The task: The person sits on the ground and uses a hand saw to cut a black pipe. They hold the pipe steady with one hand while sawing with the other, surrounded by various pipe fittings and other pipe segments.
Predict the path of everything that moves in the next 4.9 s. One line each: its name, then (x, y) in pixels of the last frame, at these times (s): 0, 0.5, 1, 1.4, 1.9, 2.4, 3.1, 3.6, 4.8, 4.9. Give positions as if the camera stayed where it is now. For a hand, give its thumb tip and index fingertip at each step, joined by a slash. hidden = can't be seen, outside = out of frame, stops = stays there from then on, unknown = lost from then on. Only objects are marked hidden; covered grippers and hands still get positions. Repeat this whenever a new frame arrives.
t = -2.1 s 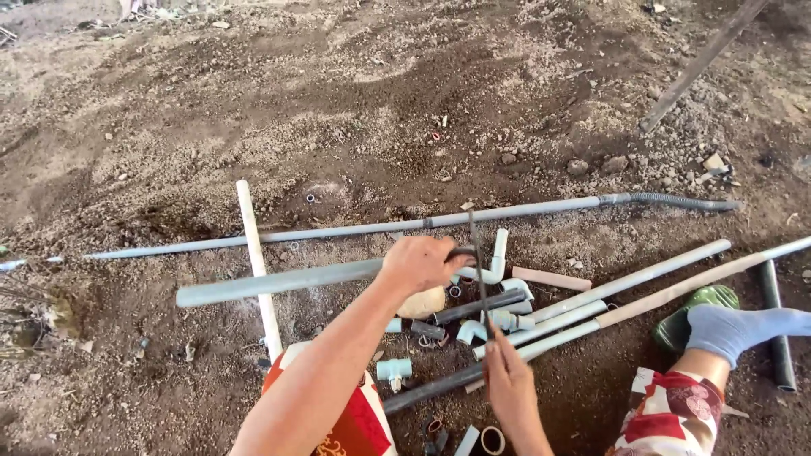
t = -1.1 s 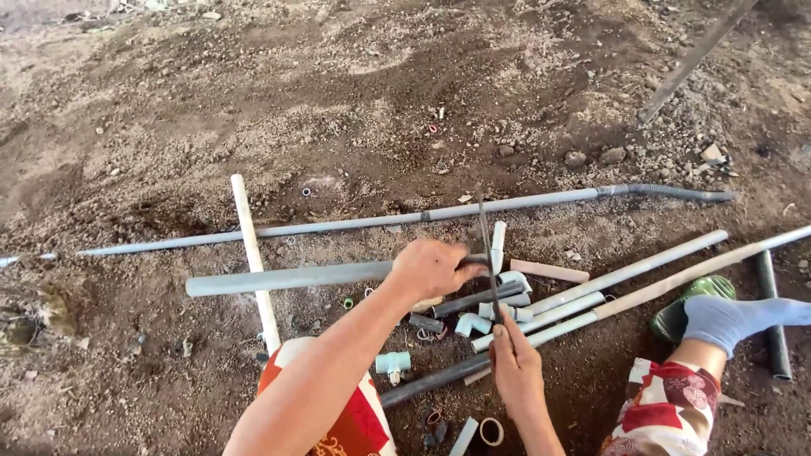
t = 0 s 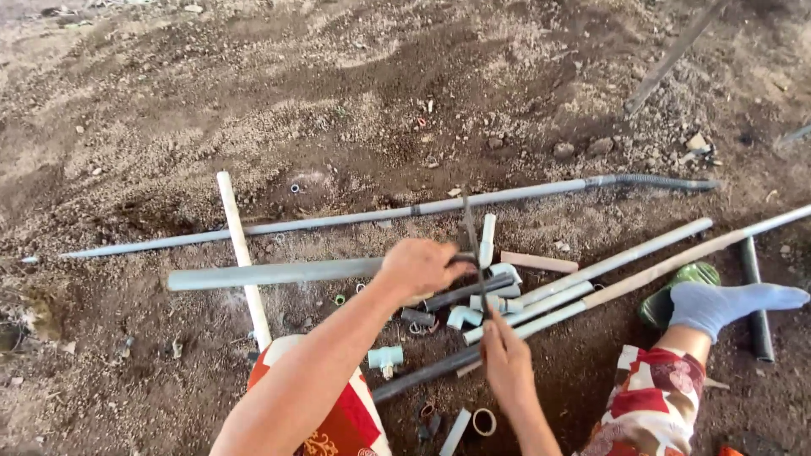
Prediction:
thin metal hacksaw blade: (476, 260) (476, 249) (469, 269) (468, 273) (467, 264) (472, 247) (472, 266) (472, 243) (475, 245) (474, 257)
left hand: (473, 267)/(436, 265) (474, 266)/(440, 264) (460, 242)/(427, 249) (459, 245)/(425, 251) (459, 247)/(428, 249) (471, 263)/(436, 266) (467, 260)/(432, 264) (470, 267)/(439, 263) stops
right hand: (486, 323)/(487, 304) (485, 321)/(486, 297) (478, 338)/(477, 312) (477, 344)/(475, 316) (478, 339)/(478, 312) (484, 320)/(481, 301) (482, 338)/(482, 313) (487, 320)/(484, 304) (488, 323)/(484, 307) (484, 328)/(482, 308)

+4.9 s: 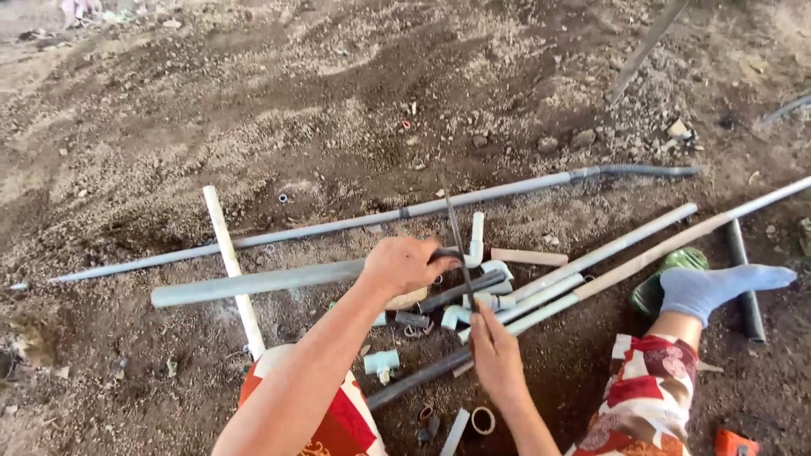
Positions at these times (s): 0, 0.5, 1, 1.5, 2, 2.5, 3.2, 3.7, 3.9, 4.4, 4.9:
thin metal hacksaw blade: (460, 252) (458, 260) (451, 281) (470, 267) (465, 282) (462, 252) (454, 258) (459, 241) (452, 270) (455, 276) (456, 257)
left hand: (457, 263)/(425, 259) (454, 266)/(425, 261) (434, 243)/(410, 245) (440, 236)/(414, 239) (442, 236)/(414, 239) (461, 260)/(430, 258) (448, 257)/(416, 261) (457, 269)/(429, 267) (439, 245)/(414, 250) (444, 249)/(413, 251) (450, 257)/(419, 262)
right hand: (474, 321)/(472, 302) (472, 334)/(472, 311) (465, 352)/(463, 325) (489, 348)/(489, 321) (484, 359)/(482, 328) (478, 336)/(480, 309) (469, 339)/(467, 316) (472, 318)/(473, 296) (464, 340)/(465, 314) (470, 348)/(465, 324) (470, 330)/(469, 309)

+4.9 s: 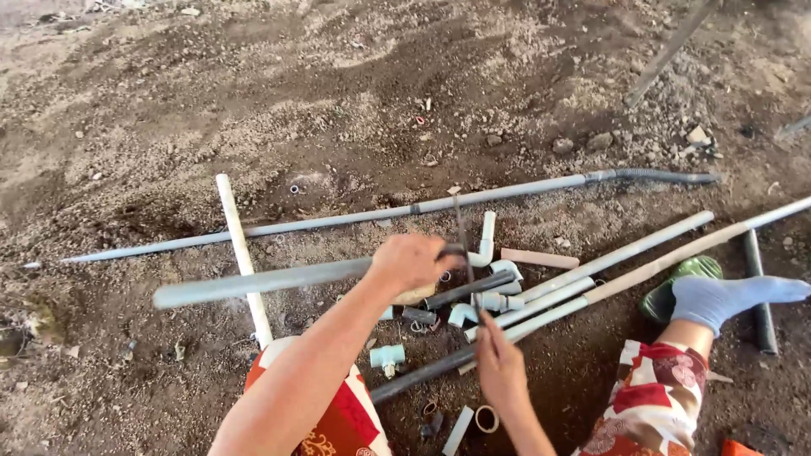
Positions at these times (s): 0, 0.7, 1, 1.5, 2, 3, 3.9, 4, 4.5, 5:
thick grey pipe with blackened end: (309, 274) (311, 267) (318, 278) (315, 273) (309, 278) (315, 273) (309, 276) (317, 275) (308, 273) (341, 270)
thin metal hacksaw blade: (468, 260) (468, 256) (472, 245) (471, 246) (465, 260) (471, 286) (463, 279) (467, 262) (458, 243) (483, 241)
left hand: (463, 259)/(431, 262) (466, 267)/(433, 267) (472, 271)/(443, 268) (462, 261)/(432, 265) (454, 266)/(423, 267) (456, 244)/(431, 245) (452, 251)/(426, 250) (463, 258)/(429, 258) (462, 264)/(424, 270) (481, 265)/(448, 267)
right hand: (479, 333)/(478, 312) (479, 324)/(478, 304) (485, 313)/(486, 294) (482, 322)/(480, 300) (476, 333)/(476, 305) (488, 357)/(485, 332) (471, 349)/(470, 325) (480, 334)/(480, 311) (475, 311)/(474, 292) (498, 313)/(496, 293)

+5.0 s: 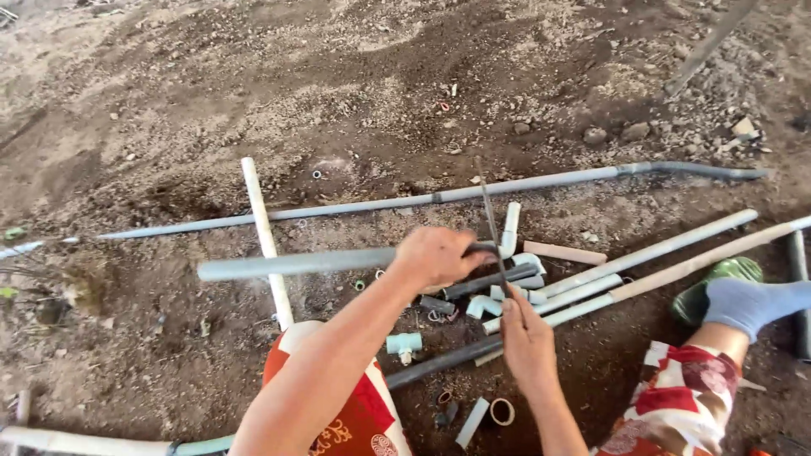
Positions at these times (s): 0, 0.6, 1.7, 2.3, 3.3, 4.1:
thick grey pipe with blackened end: (347, 260) (309, 263) (321, 254) (307, 264) stops
thin metal hacksaw blade: (493, 231) (468, 263) (476, 243) (466, 241) (466, 261) (466, 259)
left hand: (490, 255)/(457, 257) (452, 233)/(424, 233) (471, 266)/(442, 260) (465, 243)/(427, 253) (455, 236)/(425, 249) (456, 238)/(427, 251)
right hand: (507, 304)/(505, 283) (478, 336)/(477, 313) (488, 318)/(485, 304) (478, 306)/(478, 285) (477, 320)/(478, 300) (476, 317)/(475, 299)

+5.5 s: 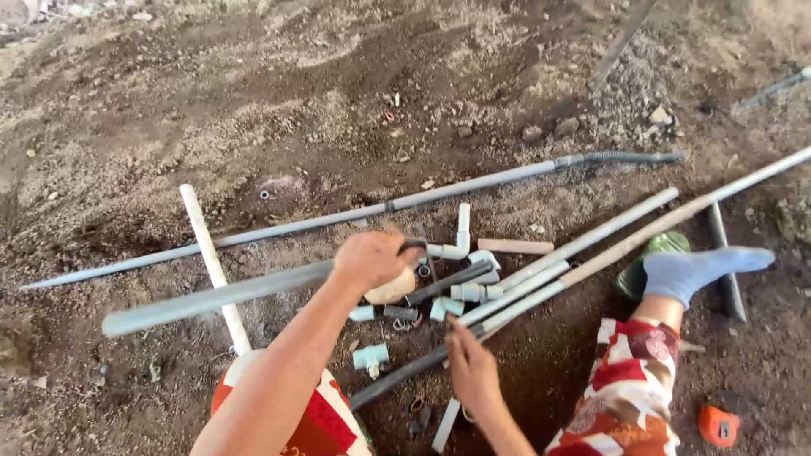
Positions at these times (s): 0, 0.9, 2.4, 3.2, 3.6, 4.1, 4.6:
thick grey pipe with blackened end: (266, 285) (275, 290) (285, 300) (297, 300) (280, 295) (293, 299) (288, 300)
thin metal hacksaw blade: (433, 272) (436, 265) (439, 278) (440, 236) (441, 261) (440, 244) (443, 264)
left hand: (418, 246)/(391, 259) (414, 231)/(391, 237) (427, 250)/(411, 249) (448, 284)/(418, 280) (440, 266)/(401, 275) (445, 277)/(414, 275) (441, 266)/(411, 282)
right hand: (448, 342)/(448, 317) (465, 347)/(462, 323) (455, 343)/(454, 315) (459, 313)/(460, 290) (457, 335)/(457, 311) (460, 320)/(460, 300) (458, 332)/(460, 307)

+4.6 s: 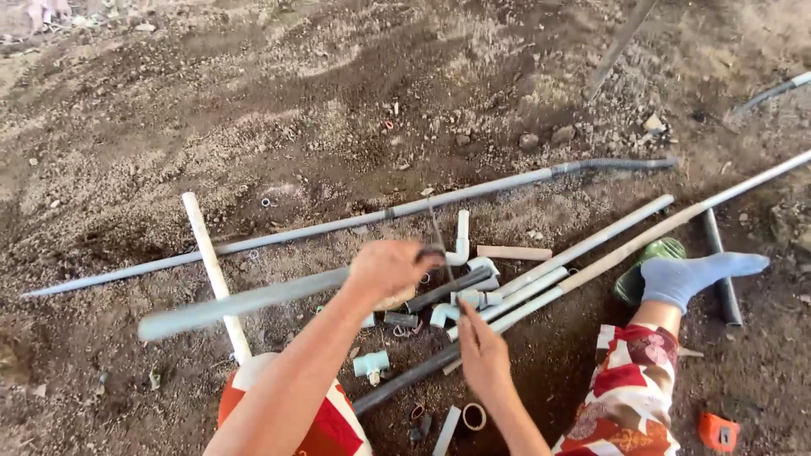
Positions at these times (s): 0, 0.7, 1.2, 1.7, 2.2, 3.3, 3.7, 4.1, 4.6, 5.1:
thin metal hacksaw blade: (445, 256) (443, 237) (439, 237) (443, 265) (443, 270) (443, 254) (439, 246) (442, 243) (438, 270) (445, 268)
left hand: (443, 257)/(413, 273) (445, 267)/(417, 261) (441, 262)/(409, 266) (434, 248)/(409, 262) (432, 245)/(402, 255) (439, 257)/(408, 266) (438, 261)/(408, 266) (439, 261)/(407, 269) (421, 240)/(395, 247) (430, 254)/(404, 259)
right hand: (459, 322)/(461, 298) (464, 312)/(464, 295) (456, 304)/(454, 284) (458, 330)/(457, 308) (456, 338)/(460, 316) (459, 322)/(460, 299) (458, 321)/(457, 301) (459, 315)/(457, 294) (457, 343)/(455, 319) (462, 334)/(460, 316)

